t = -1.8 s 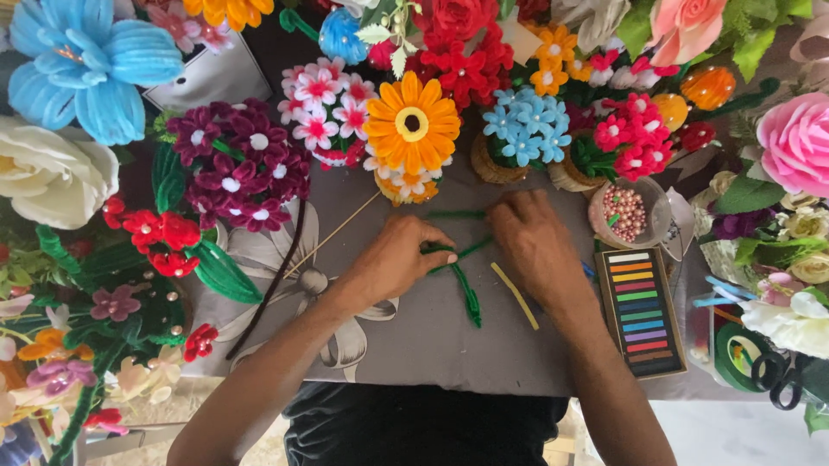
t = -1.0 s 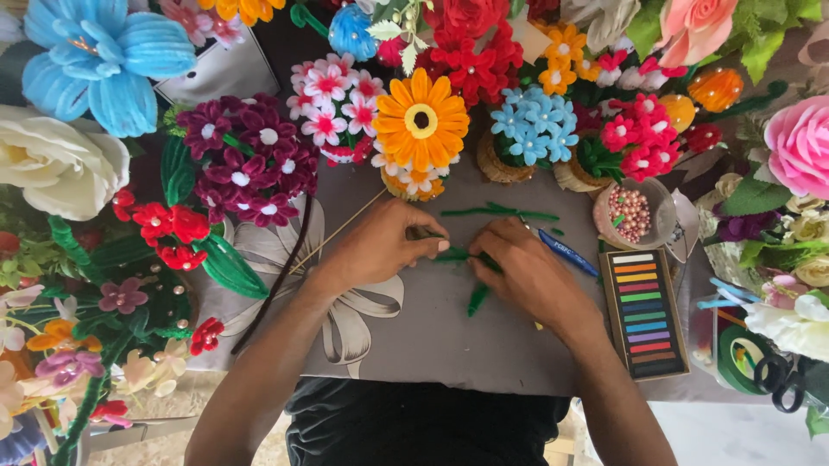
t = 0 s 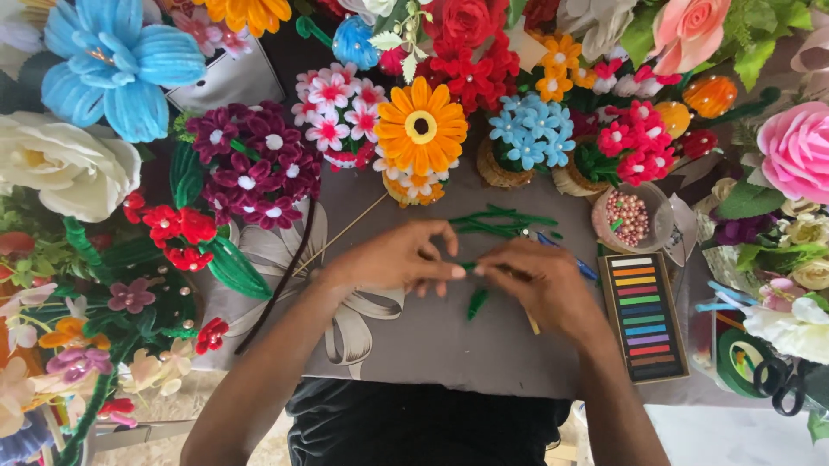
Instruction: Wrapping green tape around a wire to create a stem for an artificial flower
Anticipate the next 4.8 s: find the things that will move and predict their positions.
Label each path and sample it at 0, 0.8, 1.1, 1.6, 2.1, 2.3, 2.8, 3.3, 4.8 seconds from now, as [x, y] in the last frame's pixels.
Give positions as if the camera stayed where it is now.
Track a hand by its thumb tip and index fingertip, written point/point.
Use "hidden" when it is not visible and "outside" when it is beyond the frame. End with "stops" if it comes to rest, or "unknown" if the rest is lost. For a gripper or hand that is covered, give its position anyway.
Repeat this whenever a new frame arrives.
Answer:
green pipe cleaner piece: [468, 268] [460, 240] [468, 245] [478, 244] [486, 239] [486, 236] [489, 236] [489, 226] [484, 258]
left hand: [459, 278]/[456, 261] [440, 284]/[436, 279] [451, 267]/[446, 259] [457, 245]/[460, 248] [477, 241]/[485, 242] [478, 239]/[487, 242] [475, 242]/[482, 238] [476, 222]/[489, 215] [474, 265]/[481, 284]
right hand: [482, 270]/[471, 264] [496, 252]/[492, 235] [493, 251]/[492, 244] [496, 251]/[499, 247] [502, 242]/[495, 228] [505, 239]/[494, 232] [505, 231]/[504, 237] [523, 230]/[518, 232] [493, 254]/[486, 260]

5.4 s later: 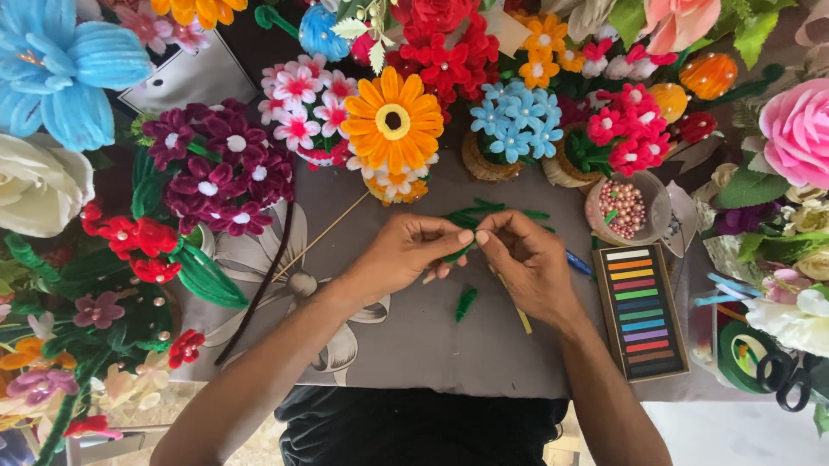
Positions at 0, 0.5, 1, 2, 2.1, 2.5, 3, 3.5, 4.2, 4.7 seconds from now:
green pipe cleaner piece: [464, 249] [467, 233] [469, 233] [474, 236] [472, 236] [468, 238] [469, 242] [467, 238] [475, 231] [473, 229]
left hand: [469, 237]/[476, 243] [458, 229]/[466, 238] [462, 230]/[467, 243] [466, 235]/[473, 240] [463, 235]/[470, 237] [459, 237]/[467, 241] [462, 242]/[468, 247] [457, 238]/[460, 233] [457, 238]/[476, 226] [455, 235]/[468, 232]

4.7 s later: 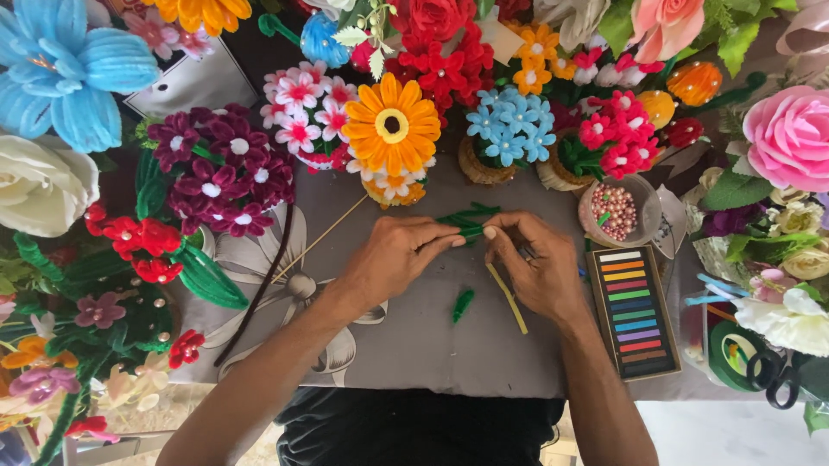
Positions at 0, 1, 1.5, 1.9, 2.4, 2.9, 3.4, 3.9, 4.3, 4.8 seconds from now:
green pipe cleaner piece: [471, 232] [459, 268] stops
green pipe cleaner piece: hidden [455, 247] [473, 241] [474, 246] [471, 250] [474, 240] [464, 223] [464, 233] [465, 242] [469, 245]
left hand: [454, 237]/[465, 235] [440, 258]/[437, 253] [453, 245]/[448, 247] [456, 249]/[459, 249] [464, 248]/[462, 257] [469, 243]/[473, 250] [454, 220]/[463, 215] [459, 218]/[470, 223] [461, 226]/[471, 227] [459, 247]/[463, 244]
right hand: [491, 227]/[483, 226] [485, 250]/[475, 247] [499, 246]/[492, 234] [495, 252]/[489, 246] [477, 252]/[476, 247] [481, 248]/[479, 238] [501, 238]/[500, 234] [502, 261]/[493, 257] [497, 259]/[490, 256] [486, 242]/[480, 238]

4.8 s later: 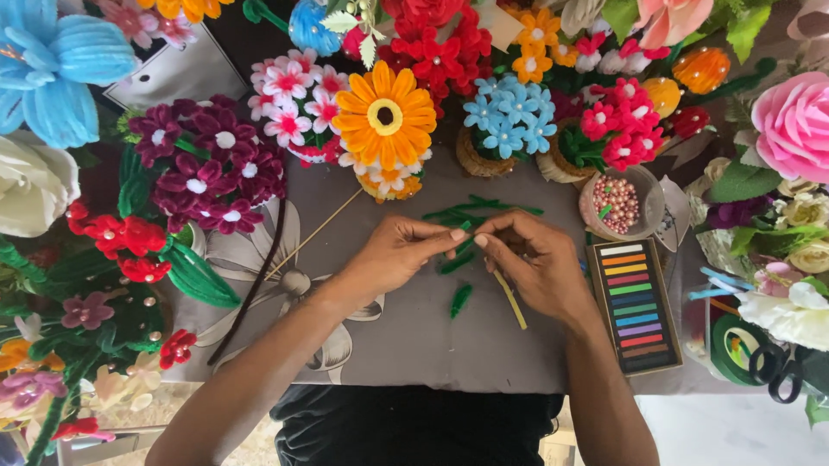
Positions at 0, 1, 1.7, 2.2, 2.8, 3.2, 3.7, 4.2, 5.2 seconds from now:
green pipe cleaner piece: [466, 239] [472, 241] [474, 244] [474, 248] [473, 249] [473, 249] [470, 232] [473, 226] [436, 256]
left hand: [455, 242]/[460, 238] [465, 250]/[472, 242] [469, 254]/[477, 247] [469, 260]/[475, 251] [466, 263]/[472, 254] [468, 257]/[474, 248] [468, 246]/[475, 220] [456, 237]/[468, 222] [433, 263]/[430, 258]
right hand: [483, 237]/[477, 232] [481, 241]/[479, 240] [486, 250]/[480, 242] [485, 251]/[480, 247] [485, 250]/[476, 241] [481, 249]/[476, 244] [494, 228]/[490, 223] [496, 224]/[490, 221] [480, 228]/[483, 222]

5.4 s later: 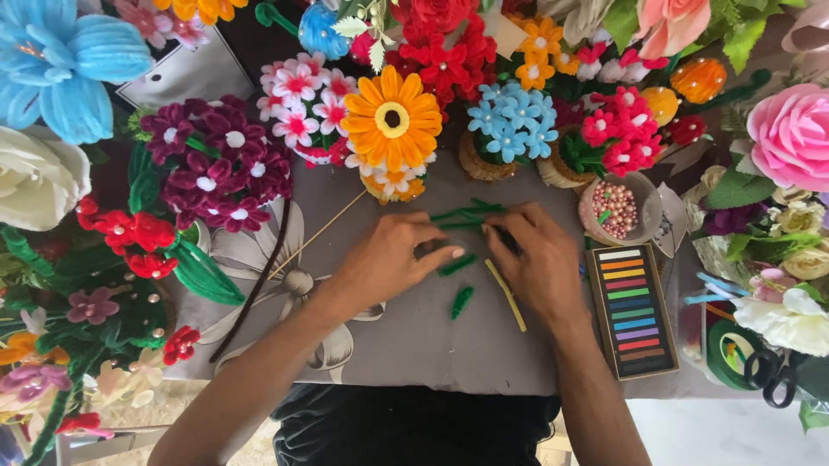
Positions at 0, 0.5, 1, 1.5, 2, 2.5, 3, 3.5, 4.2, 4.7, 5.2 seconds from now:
green pipe cleaner piece: [434, 254] hidden hidden hidden hidden hidden hidden hidden hidden hidden [453, 250]
green pipe cleaner piece: [464, 225] [460, 226] [455, 219] [453, 229] [469, 254] [474, 244] [472, 243] [475, 239] [476, 253] [465, 218] [462, 210]
left hand: [451, 256]/[444, 248] [449, 214]/[458, 204] [434, 202]/[441, 192] [438, 201]/[447, 199] [465, 234]/[468, 237] [470, 252]/[473, 241] [465, 254]/[472, 247] [469, 246]/[477, 239] [474, 258]/[478, 251] [458, 234]/[457, 217] [454, 228]/[458, 206]
right hand: [487, 226]/[486, 221] [474, 244]/[475, 237] [484, 251]/[476, 249] [479, 262]/[471, 264] [490, 245]/[481, 240] [485, 243]/[480, 238] [480, 243]/[474, 239] [483, 245]/[479, 234] [484, 251]/[483, 248] [480, 212]/[479, 212] [480, 204]/[476, 204]

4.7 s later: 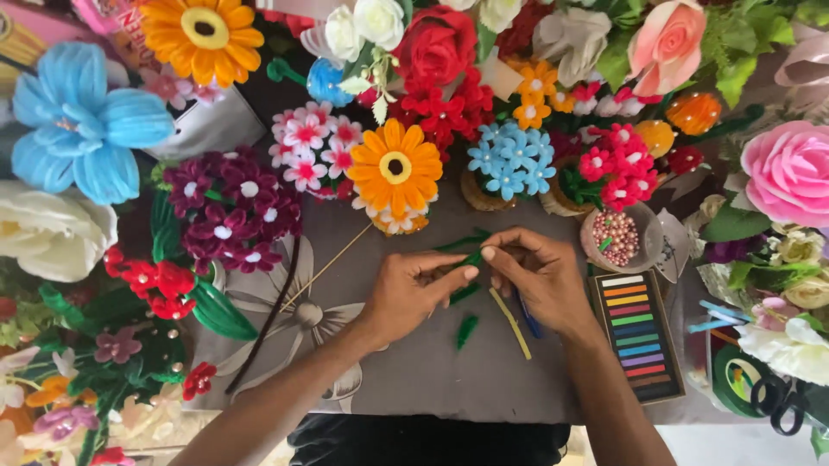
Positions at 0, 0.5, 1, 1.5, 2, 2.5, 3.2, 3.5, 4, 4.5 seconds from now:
green pipe cleaner piece: hidden hidden hidden [470, 271] [470, 268] [463, 272] [457, 268] [457, 268] [467, 271] [455, 284]
left hand: [468, 275]/[466, 258] [463, 269]/[467, 248] [456, 265]/[466, 257] [450, 266]/[454, 258] [473, 272]/[474, 253] [450, 257]/[454, 238] [460, 262]/[466, 259] [462, 263]/[468, 266] [459, 256]/[469, 255] [451, 248]/[466, 246]
right hand: [489, 253]/[488, 252] [489, 246]/[485, 245] [488, 246]/[484, 244] [487, 265]/[481, 256] [486, 265]/[481, 259] [489, 283]/[481, 275] [495, 284]/[491, 280] [496, 278]/[490, 278] [496, 285]/[495, 284] [488, 295]/[484, 289]

